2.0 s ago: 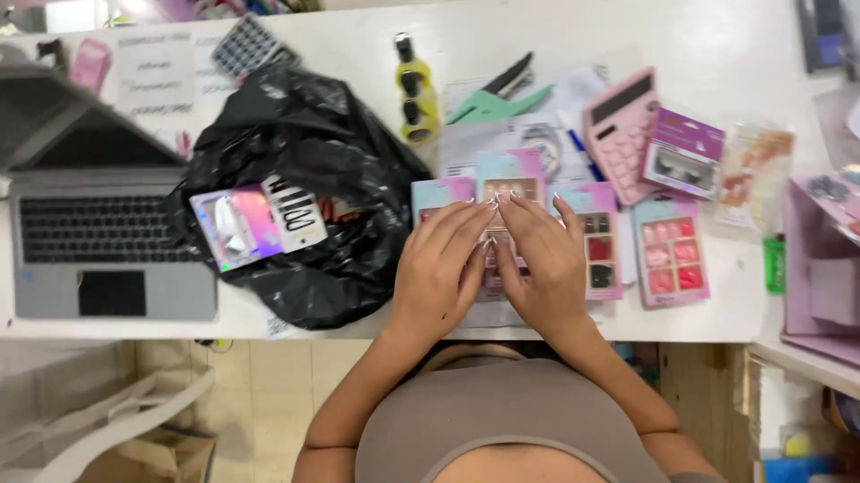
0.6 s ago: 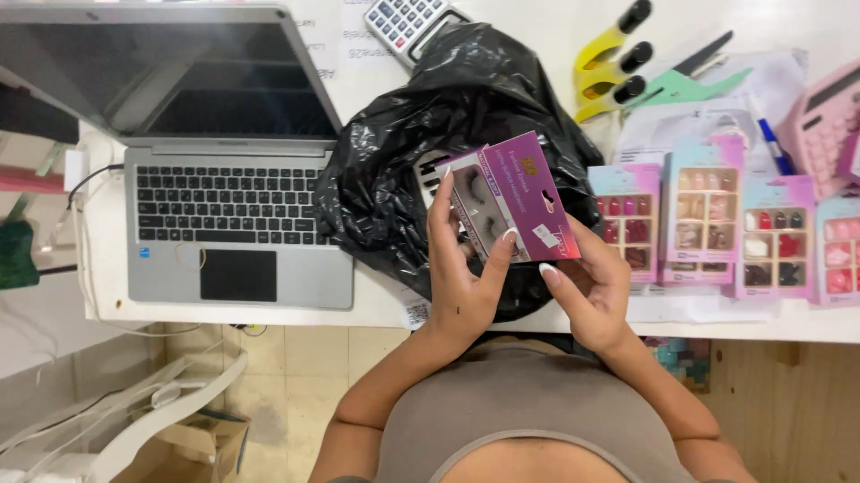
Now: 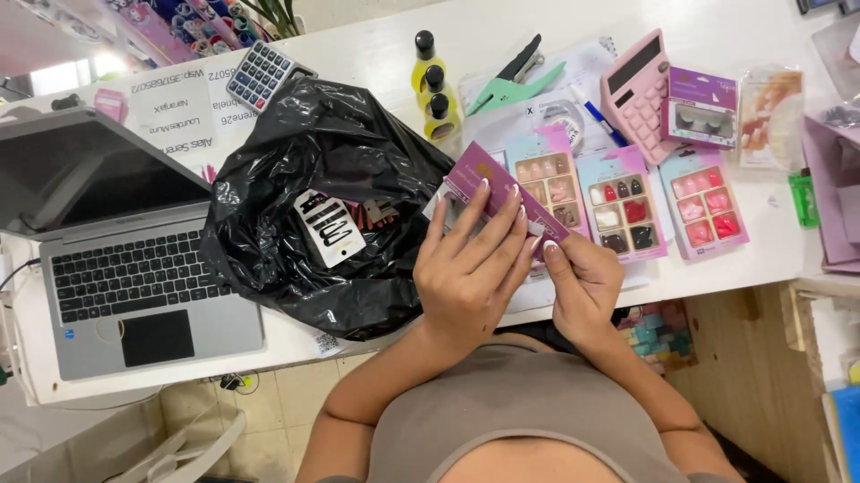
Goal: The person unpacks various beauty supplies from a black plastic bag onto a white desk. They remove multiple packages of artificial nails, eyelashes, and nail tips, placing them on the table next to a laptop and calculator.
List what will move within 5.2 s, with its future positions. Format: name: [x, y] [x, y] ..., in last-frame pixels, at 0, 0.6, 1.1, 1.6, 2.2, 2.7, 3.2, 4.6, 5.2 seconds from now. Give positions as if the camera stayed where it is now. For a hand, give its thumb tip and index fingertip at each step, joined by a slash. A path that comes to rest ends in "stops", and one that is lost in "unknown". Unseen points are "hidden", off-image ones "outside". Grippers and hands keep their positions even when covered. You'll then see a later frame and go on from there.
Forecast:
purple false eyelash box: [494, 208] [518, 188] [557, 184] [643, 182] [726, 131] [692, 110] [699, 107] stops
left hand: [531, 238]/[528, 222] [560, 202]/[557, 201] [517, 213]/[553, 213] [588, 198]/[614, 216] [738, 124]/[759, 137] [747, 82]/[749, 76] [779, 152]/[772, 142] outside outside
right hand: [553, 247]/[548, 272] [586, 224]/[560, 217] [626, 184]/[602, 173] [659, 168]/[684, 130] [771, 133]/[748, 105] [701, 145]/[721, 76] [775, 152]/[787, 139] outside [850, 176]/[835, 151]

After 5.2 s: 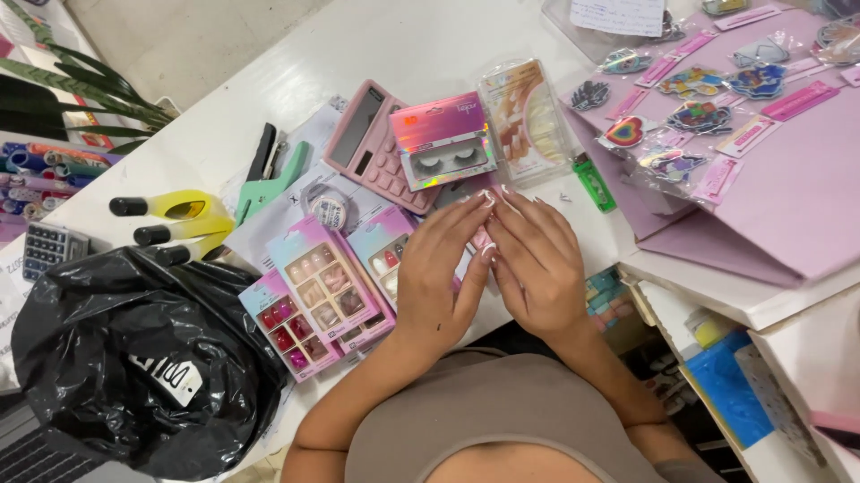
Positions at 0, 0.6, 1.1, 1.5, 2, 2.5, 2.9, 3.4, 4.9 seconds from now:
purple false eyelash box: hidden hidden hidden [69, 352] [98, 363] [25, 450] [24, 477] [154, 389] [258, 306]
left hand: [489, 245]/[491, 203] [173, 417]/[142, 384] [103, 417]/[92, 390] [71, 364]/[50, 334] [69, 372]/[64, 336] [30, 469]/[27, 442] outside [187, 456]/[142, 429] [316, 353]/[296, 346]
right hand: [495, 250]/[482, 221] [209, 398]/[162, 378] [143, 398]/[105, 381] [119, 353]/[68, 321] [160, 376]/[94, 320] [69, 447]/[32, 433] [105, 438]/[88, 413] [248, 379]/[249, 351] [361, 304]/[344, 289]

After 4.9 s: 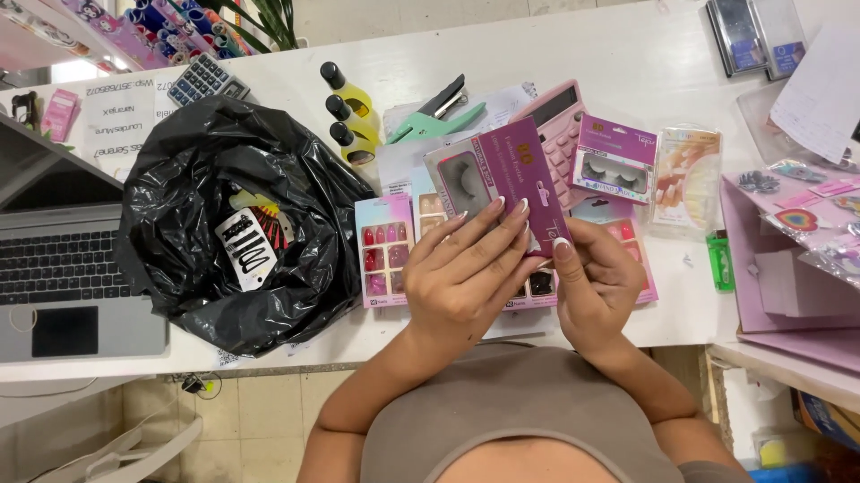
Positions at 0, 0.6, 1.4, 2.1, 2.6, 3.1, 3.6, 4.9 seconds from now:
purple false eyelash box: [497, 188] [500, 201] [497, 201] [499, 221] [521, 240] [522, 265] [527, 245] [642, 153]
left hand: [542, 249]/[535, 232] [538, 264]/[533, 264] [552, 266]/[543, 240] [519, 263]/[530, 250] [557, 304]/[557, 209] [512, 260]/[527, 238] [484, 225]/[497, 209] [628, 167]/[637, 165]
right hand: [568, 237]/[551, 218] [562, 255]/[556, 229] [568, 248]/[554, 227] [585, 240]/[567, 221] [592, 236]/[577, 217] [571, 236]/[569, 229] [505, 275]/[499, 237] [624, 183]/[645, 153]

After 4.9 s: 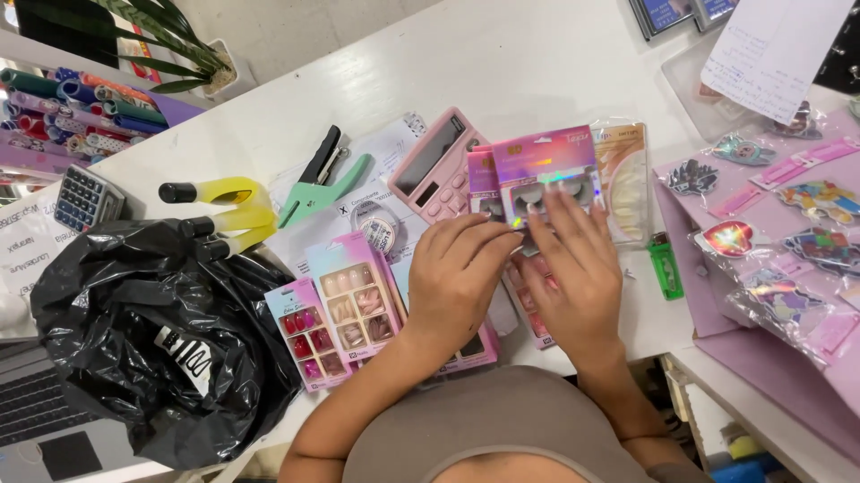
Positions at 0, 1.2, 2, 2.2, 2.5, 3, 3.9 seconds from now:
purple false eyelash box: [548, 181] [585, 161] stops
left hand: [509, 244]/[519, 238] [582, 426]/[602, 401] [638, 402]/[656, 355] [639, 370]/[653, 332] [645, 361]/[646, 321] [591, 322]/[647, 300] [644, 350]/[675, 321]
right hand: [518, 246]/[530, 215] [610, 403]/[626, 422] [627, 380]/[638, 385] [661, 358]/[660, 363] [666, 340]/[687, 340] [686, 339]/[680, 336] [683, 351]/[678, 341]

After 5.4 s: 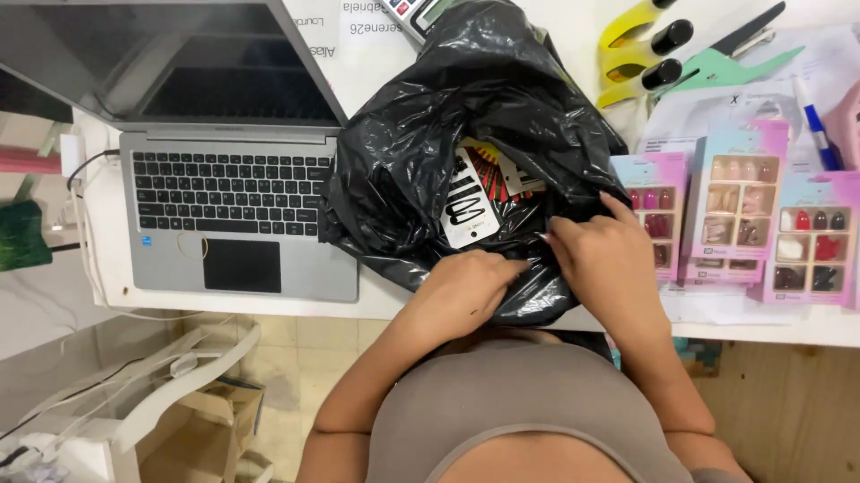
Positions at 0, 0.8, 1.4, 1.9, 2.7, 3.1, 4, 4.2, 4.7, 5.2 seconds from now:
black plastic bag: [473, 164] [469, 152] [465, 180] [462, 187] [469, 206] stops
black Invicta eyelash pack: hidden hidden [468, 121] [465, 146] [508, 128] [536, 224] [534, 262] [527, 251] [519, 228] [513, 230]
left hand: [505, 278]/[523, 270] [441, 107]/[465, 86] [451, 105]/[438, 135] [461, 180]/[462, 130] [445, 160]/[446, 112] [564, 241]/[552, 213] [583, 279]/[588, 261] [573, 256]/[580, 245] [560, 252]/[573, 233] [554, 247]/[561, 236]
right hand: [550, 238]/[555, 228] [543, 132]/[528, 99] [520, 130]/[526, 77] [522, 125]/[518, 81] [558, 199]/[564, 174] [600, 244]/[584, 233] [609, 281]/[591, 276] [599, 279]/[583, 256] [589, 266]/[570, 247] [578, 263]/[558, 246]

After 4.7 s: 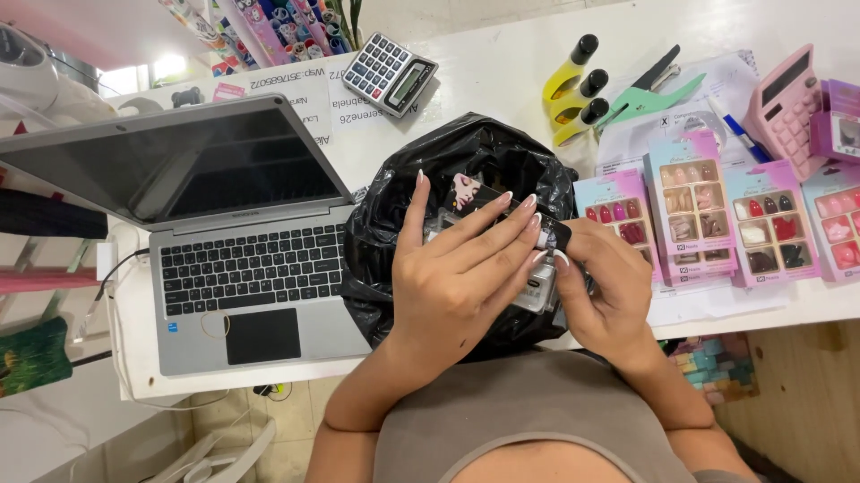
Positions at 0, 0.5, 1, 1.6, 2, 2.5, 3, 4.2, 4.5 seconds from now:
black Invicta eyelash pack: [500, 239] [495, 241] [501, 228] [508, 234] [500, 238] [505, 258] [517, 265] [517, 258] [516, 255]
left hand: [534, 248]/[541, 230] [527, 243]/[532, 235] [533, 260]/[531, 258] [503, 255]/[503, 244] [548, 260]/[518, 238] [546, 266]/[539, 285] [557, 273]/[538, 294] [546, 284]/[541, 274] [575, 285]/[531, 269]
right hand: [562, 257]/[545, 248] [554, 258]/[536, 250] [568, 275]/[554, 255] [560, 270]/[541, 254] [569, 267]/[552, 254] [586, 256]/[562, 249] [597, 257]/[572, 253] [591, 268]/[572, 255] [584, 273]/[567, 253]

